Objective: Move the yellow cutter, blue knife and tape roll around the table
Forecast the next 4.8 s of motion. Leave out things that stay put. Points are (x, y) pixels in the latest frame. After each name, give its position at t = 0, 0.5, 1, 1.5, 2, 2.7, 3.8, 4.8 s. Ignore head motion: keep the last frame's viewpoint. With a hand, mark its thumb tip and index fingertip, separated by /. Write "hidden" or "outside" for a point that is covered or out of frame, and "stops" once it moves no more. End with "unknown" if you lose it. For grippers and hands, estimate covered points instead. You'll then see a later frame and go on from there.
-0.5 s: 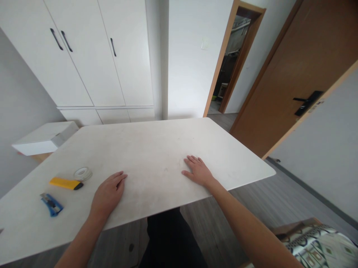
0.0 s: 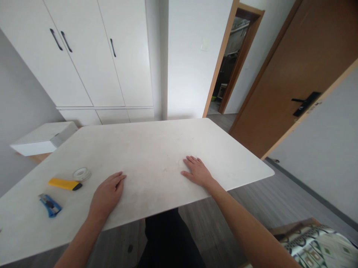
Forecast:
clear tape roll: (81, 173) (81, 173) (81, 173) (81, 173) (81, 173) (77, 177) (156, 167) (158, 164)

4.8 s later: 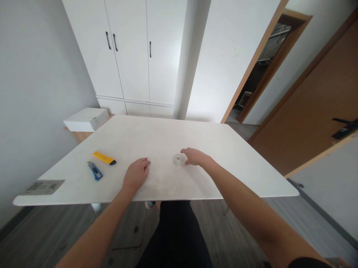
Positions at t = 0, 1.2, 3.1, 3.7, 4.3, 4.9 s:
yellow cutter: (105, 158) (105, 158) (110, 150) (208, 164) (214, 164) (213, 164)
clear tape roll: (178, 159) (203, 152) (211, 153) stops
right hand: (186, 166)/(181, 154) (204, 158)/(200, 152) (115, 152)/(113, 150) (212, 167)/(210, 163) (220, 166)/(217, 161) (100, 170)/(105, 169)

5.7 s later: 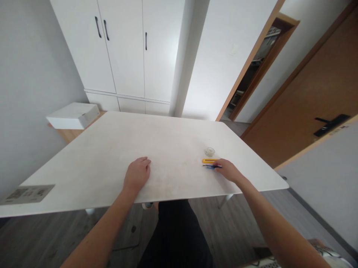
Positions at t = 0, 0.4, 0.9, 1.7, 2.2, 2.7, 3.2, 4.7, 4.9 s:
blue knife: (212, 166) (215, 168) (219, 168) stops
right hand: (216, 168)/(212, 166) (220, 170)/(215, 167) (174, 165)/(175, 157) (171, 168)/(175, 157) (172, 168)/(175, 157) (172, 168)/(175, 157) (171, 168)/(175, 157) (188, 172)/(184, 171) (212, 167)/(207, 164)

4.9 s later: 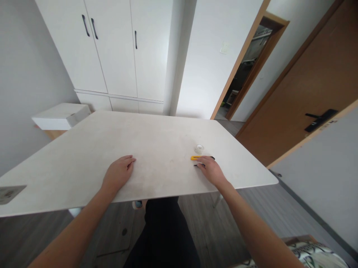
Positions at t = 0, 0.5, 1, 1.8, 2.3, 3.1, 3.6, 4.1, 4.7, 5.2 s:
yellow cutter: (199, 158) (199, 160) (204, 164) (213, 145) (196, 142) (91, 146) (80, 153) (67, 160) stops
blue knife: (200, 165) (201, 164) (204, 161) (211, 149) (197, 146) (95, 150) (88, 154) (81, 159) stops
right hand: (199, 164)/(195, 161) (204, 167)/(199, 159) (206, 167)/(204, 163) (205, 150)/(207, 150) (196, 152)/(196, 146) (95, 158)/(96, 148) unknown

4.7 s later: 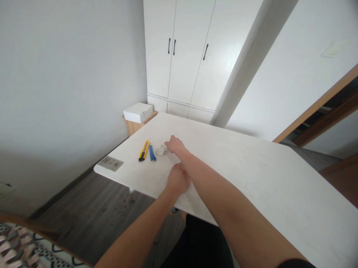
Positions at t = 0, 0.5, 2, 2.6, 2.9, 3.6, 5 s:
right hand: (166, 143)/(170, 141) (229, 175)/(224, 170) (241, 196)/(244, 182) (242, 196)/(244, 182) unknown

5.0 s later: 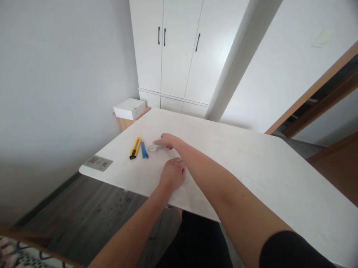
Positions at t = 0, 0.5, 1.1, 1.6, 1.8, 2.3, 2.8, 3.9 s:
clear tape roll: (153, 148) (153, 148) (149, 150) (178, 144) (213, 160) (216, 169) (216, 169) (213, 170)
right hand: (152, 143)/(160, 139) (155, 148)/(153, 142) (151, 152)/(146, 149) (182, 148)/(175, 144) (215, 165)/(208, 157) (232, 184)/(223, 161) (226, 177)/(212, 163) (219, 177)/(208, 168)

